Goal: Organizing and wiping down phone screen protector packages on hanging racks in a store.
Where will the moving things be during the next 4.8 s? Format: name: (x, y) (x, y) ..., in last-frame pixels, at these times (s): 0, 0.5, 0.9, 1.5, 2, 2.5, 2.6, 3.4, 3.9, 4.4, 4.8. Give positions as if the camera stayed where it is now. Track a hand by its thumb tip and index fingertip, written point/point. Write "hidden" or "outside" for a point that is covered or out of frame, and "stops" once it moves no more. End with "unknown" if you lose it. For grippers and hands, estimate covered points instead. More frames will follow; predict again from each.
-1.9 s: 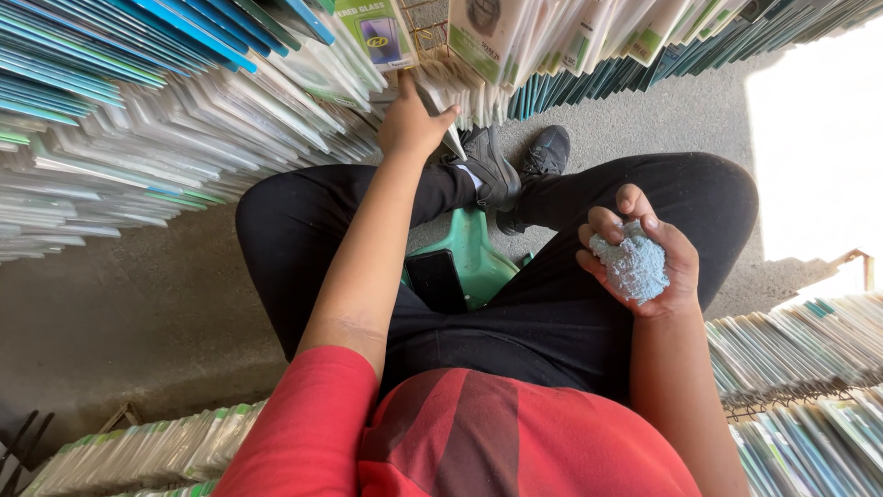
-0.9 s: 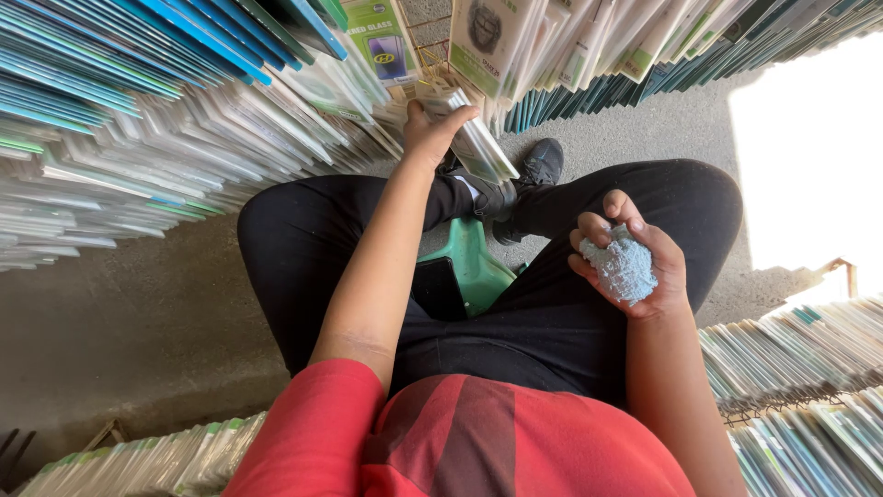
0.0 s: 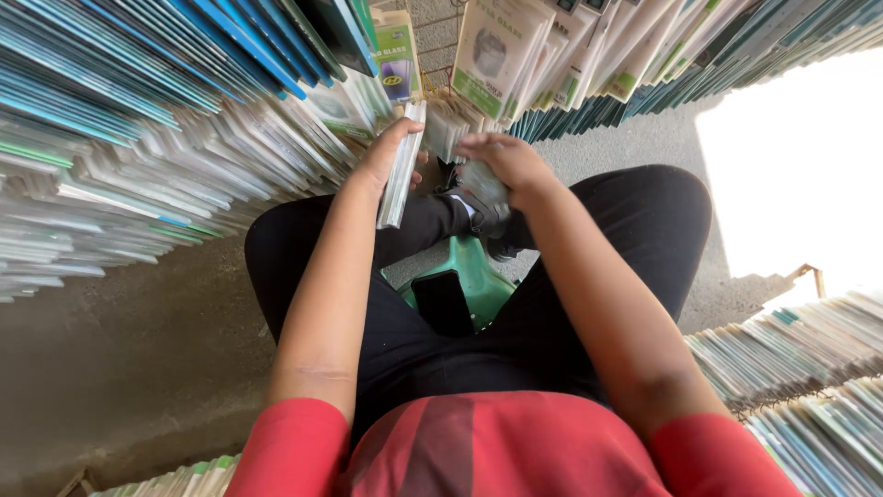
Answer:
light blue cleaning cloth: (481, 185) (435, 156) hidden hidden hidden (424, 148) (423, 147) (425, 148) (432, 145) (440, 155) (448, 189)
stack of white screen protector packages: (402, 166) (401, 177) (421, 174) (429, 165) (426, 161) (389, 167) (388, 168) (400, 160) (400, 158) (402, 167) (377, 210)
yellow paperclip hook: hidden hidden hidden hidden hidden (415, 91) (415, 91) (416, 94) (419, 98) (423, 103) (431, 141)
left hand: (417, 126)/(421, 131) (425, 160)/(397, 136) (444, 162)/(378, 134) (453, 143)/(395, 139) (450, 141)/(384, 117) (408, 152)/(388, 134) (409, 167)/(388, 142) (419, 175)/(386, 139) (423, 181)/(377, 135) (418, 201)/(376, 142) (387, 251)/(363, 179)
right hand: (470, 150)/(462, 147) (423, 106)/(408, 111) (419, 105)/(406, 113) (429, 118)/(409, 121) (426, 103)/(410, 107) (411, 105)/(396, 107) (411, 104)/(399, 105) (416, 96)/(407, 97) (420, 91)/(412, 92) (427, 106)/(420, 101) (423, 155)/(424, 155)

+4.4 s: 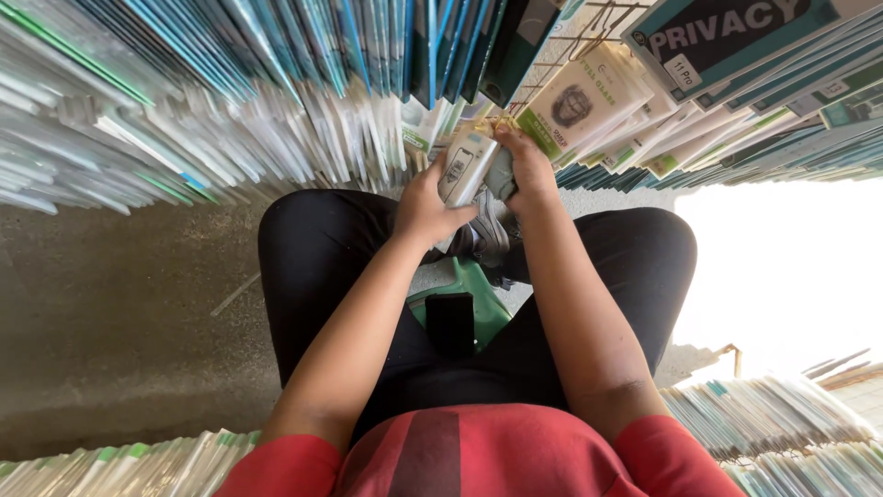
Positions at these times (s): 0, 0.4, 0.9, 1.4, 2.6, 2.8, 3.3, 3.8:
light blue cleaning cloth: (501, 174) (513, 207) (535, 284) (543, 265) (464, 156) (464, 150) (501, 198) (550, 273)
stack of white screen protector packages: (464, 177) (448, 209) (478, 204) (479, 131) (431, 207) (431, 205) (444, 201) (448, 240)
yellow paperclip hook: (497, 124) (508, 160) (512, 246) (520, 238) (471, 108) (476, 106) hidden hidden
left hand: (473, 212)/(443, 149) (451, 252)/(437, 181) (455, 255)/(453, 173) (473, 123)/(490, 92) (405, 205)/(438, 166) (403, 204)/(434, 165) (404, 229)/(438, 161) (436, 288)/(431, 213)
right hand: (503, 128)/(494, 122) (499, 172)/(498, 171) (519, 254)/(526, 238) (529, 245)/(534, 241) (473, 117)/(465, 104) (477, 117)/(469, 120) (516, 158)/(508, 167) (561, 227)/(552, 226)

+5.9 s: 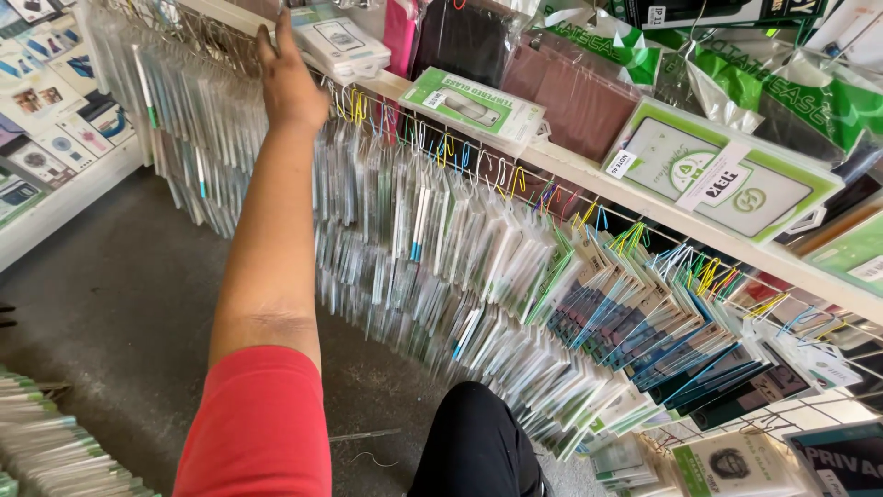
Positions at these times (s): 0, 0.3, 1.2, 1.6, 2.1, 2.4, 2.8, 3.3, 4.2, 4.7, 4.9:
green and white screen protector package: (717, 173) (717, 173) (717, 173) (717, 173) (723, 194) (678, 225) (677, 221) (688, 231) (622, 448) (619, 460) (615, 466)
left hand: (325, 90)/(283, 12) (343, 119)/(316, 68) (564, 323)/(583, 287) (636, 192)/(682, 129) (638, 201)/(653, 192) (651, 193)/(669, 175) (654, 189)/(671, 171) (648, 207)/(657, 194) (598, 403)/(645, 421) (592, 410)/(641, 441) (594, 414)/(637, 443)

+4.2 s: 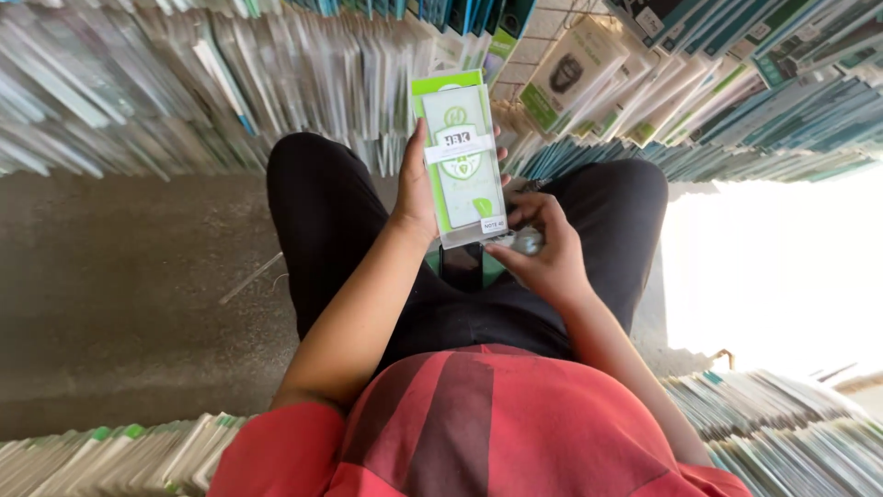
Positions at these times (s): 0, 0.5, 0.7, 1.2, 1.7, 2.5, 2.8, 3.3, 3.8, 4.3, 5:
light blue cleaning cloth: (524, 242) (503, 241) (506, 240) (506, 247) (472, 204) (476, 147) (472, 138) (502, 173) (482, 199) (444, 194) (522, 95)
green and white screen protector package: (459, 156) (464, 171) (465, 180) (463, 193) (459, 189) (466, 166) (462, 173) (446, 133) (413, 118) (437, 146) (444, 168)
left hand: (420, 125)/(480, 114) (428, 140)/(488, 139) (432, 143)/(486, 145) (466, 170)/(485, 158) (442, 156)/(488, 162) (439, 129)/(486, 158) (423, 126)/(486, 138) (439, 128)/(433, 95) (408, 114)/(397, 73) (407, 109)/(454, 109) (449, 158)/(433, 94)
right hand: (490, 249)/(509, 212) (478, 249)/(479, 199) (472, 248)/(479, 202) (476, 260)/(478, 209) (467, 209)/(478, 190) (479, 170)/(478, 138) (474, 164)/(476, 128) (492, 168)/(501, 164) (470, 199)/(482, 184) (445, 197)/(452, 169) (503, 106)/(520, 77)

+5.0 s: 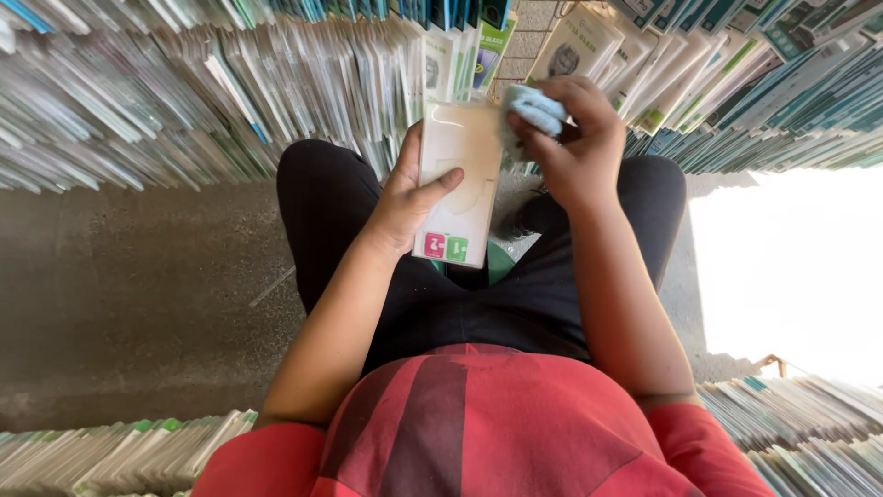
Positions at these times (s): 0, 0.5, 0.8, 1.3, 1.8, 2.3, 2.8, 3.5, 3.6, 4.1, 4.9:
light blue cleaning cloth: (533, 112) (500, 134) (463, 198) (468, 166) (492, 180) (472, 159) (543, 130) (505, 149) (451, 177) (517, 220) (574, 189)
green and white screen protector package: (457, 184) (459, 169) (445, 164) (464, 188) (449, 172) (466, 198) (471, 183) (426, 207) (439, 232) (480, 185) (600, 149)
left hand: (463, 175)/(447, 115) (447, 149)/(447, 109) (422, 136)/(468, 119) (435, 156)/(473, 144) (448, 153)/(414, 99) (469, 182)/(473, 159) (474, 187)/(469, 160) (426, 141)/(463, 135) (431, 130)/(465, 125) (479, 173)/(498, 99) (482, 140)/(505, 102)
right hand: (514, 123)/(530, 95) (498, 150)/(501, 112) (467, 218)/(457, 184) (491, 160)/(497, 126) (478, 192)/(483, 170) (491, 175)/(468, 157) (549, 139)/(555, 102) (506, 163)/(509, 132) (476, 177)/(464, 150) (519, 230)/(503, 201) (569, 195)/(573, 176)

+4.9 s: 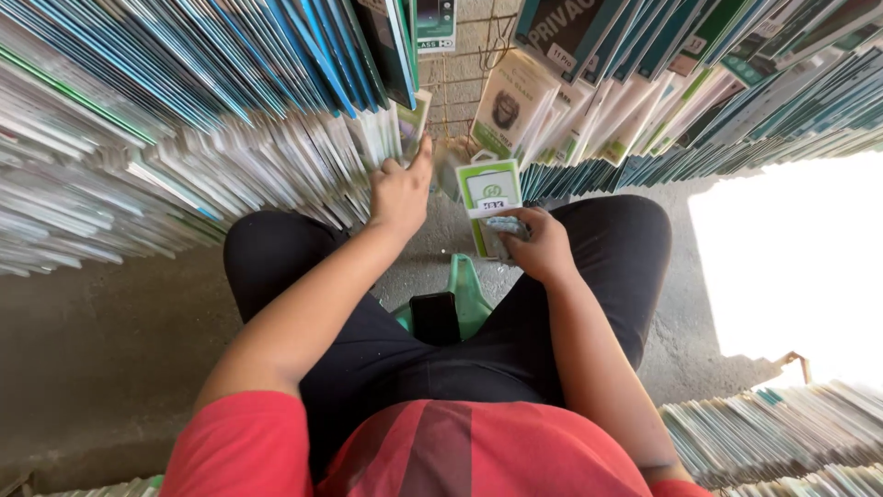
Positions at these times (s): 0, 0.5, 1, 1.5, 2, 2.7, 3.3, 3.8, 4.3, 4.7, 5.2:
light blue cleaning cloth: (506, 226) (438, 222) (430, 213) (431, 221) (456, 217) (451, 218) (450, 223) (449, 228) (390, 237) (414, 243) (488, 276)
green and white screen protector package: (493, 207) (426, 202) (424, 190) (424, 201) (446, 201) (447, 204) (443, 199) (418, 198) stops
left hand: (406, 186)/(423, 144) (395, 206)/(403, 175) (393, 216)/(399, 185) (394, 219)/(399, 184) (424, 170)/(427, 150) (434, 154)/(432, 152) (428, 151)/(429, 145) (408, 246)/(417, 219) (330, 253)/(370, 245) (309, 266)/(332, 232) outside
right hand: (502, 234)/(505, 213) (434, 219)/(426, 207) (429, 213)/(424, 201) (430, 222)/(426, 213) (454, 223)/(451, 208) (454, 227)/(447, 211) (454, 228)/(451, 213) (452, 234)/(451, 222) (394, 247)/(376, 232) (419, 250)/(407, 230) (490, 279)/(482, 256)

